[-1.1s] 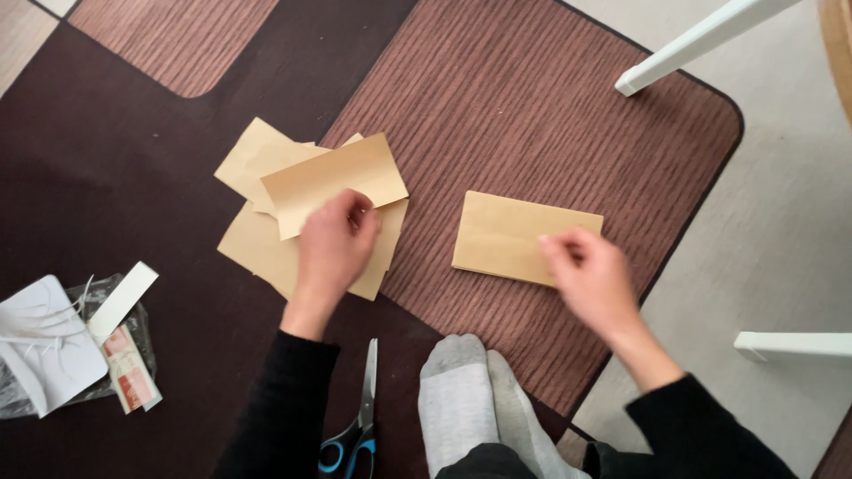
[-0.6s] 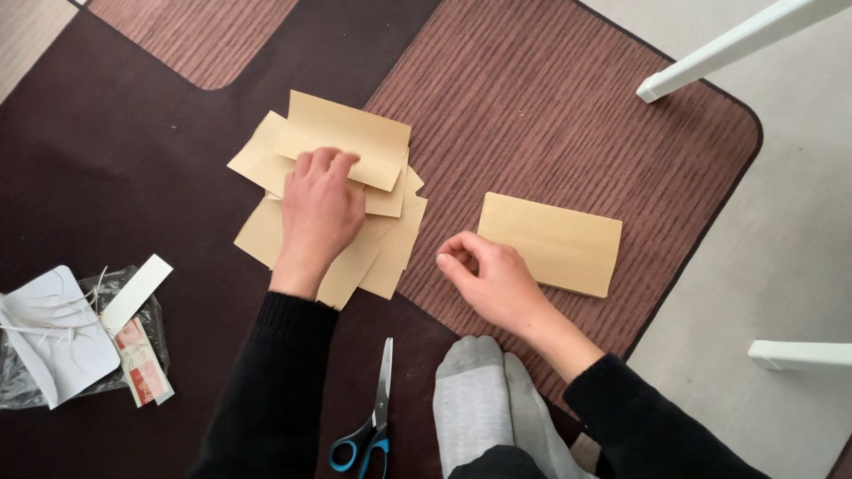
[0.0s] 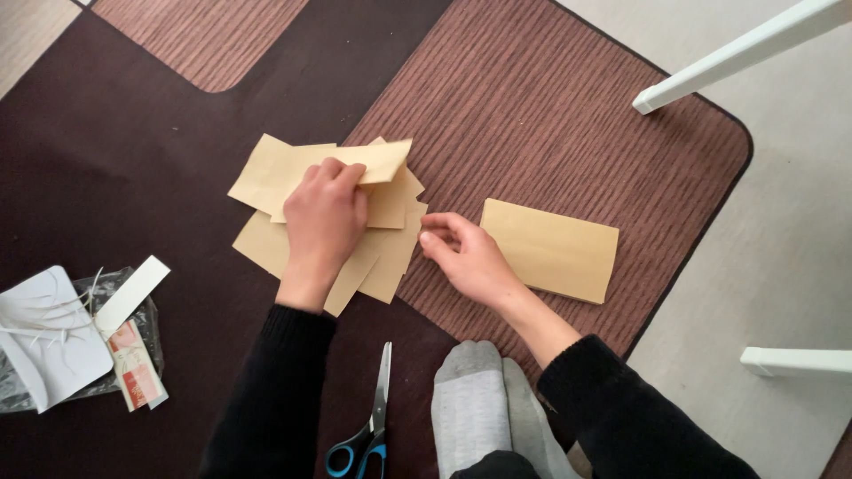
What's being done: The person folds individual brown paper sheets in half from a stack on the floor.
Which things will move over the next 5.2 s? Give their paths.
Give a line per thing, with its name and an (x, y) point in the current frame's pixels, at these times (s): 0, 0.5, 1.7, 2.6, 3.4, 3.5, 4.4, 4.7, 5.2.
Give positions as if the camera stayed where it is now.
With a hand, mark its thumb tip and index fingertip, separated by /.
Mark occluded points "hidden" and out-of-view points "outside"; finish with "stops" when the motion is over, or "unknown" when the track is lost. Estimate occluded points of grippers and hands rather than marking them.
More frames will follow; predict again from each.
brown paper sheet: (349, 162) (445, 242) (557, 280) (600, 249) (603, 253) (578, 255) stops
brown paper sheet: (285, 184) (285, 184) (285, 184) (285, 184) (285, 184) (285, 184) (285, 184) (306, 185) (354, 183)
left hand: (356, 190)/(360, 177) (368, 215)/(379, 200) (452, 256)/(445, 260) (491, 232)/(473, 237) (483, 226)/(464, 232) (481, 246)/(460, 224) (368, 213)/(351, 183) (370, 221)/(319, 177) (349, 204)/(358, 202)
right hand: (425, 239)/(425, 220) (496, 214)/(484, 203) (584, 272)/(575, 269) (601, 254)/(610, 270) (619, 261)/(621, 266) (614, 272)/(616, 265) (579, 239)/(580, 220) (459, 253)/(451, 236) (450, 245)/(455, 208)

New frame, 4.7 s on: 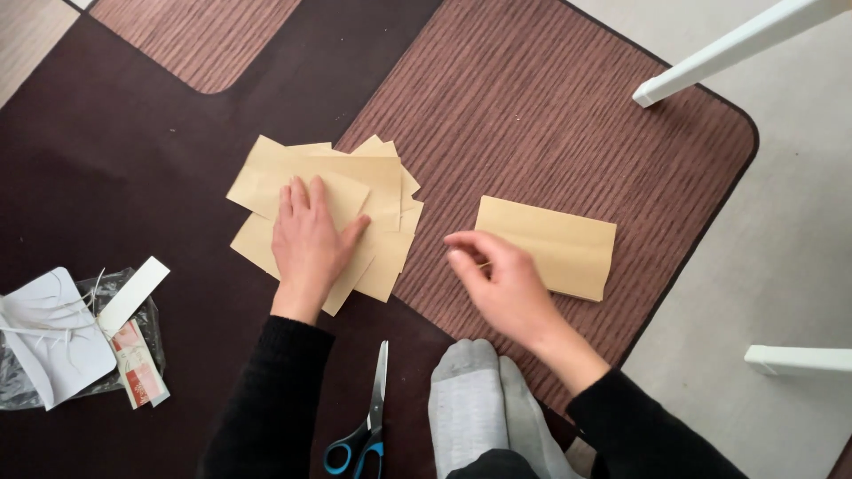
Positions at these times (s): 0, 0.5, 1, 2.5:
brown paper sheet: (298, 189) (333, 188) (456, 242) (546, 255)
left hand: (368, 223)/(317, 179) (340, 208)/(350, 205) (390, 236)/(394, 231) (484, 242)/(466, 251)
right hand: (453, 256)/(446, 238) (445, 248)/(451, 210) (517, 240)/(507, 227) (602, 266)/(608, 288)

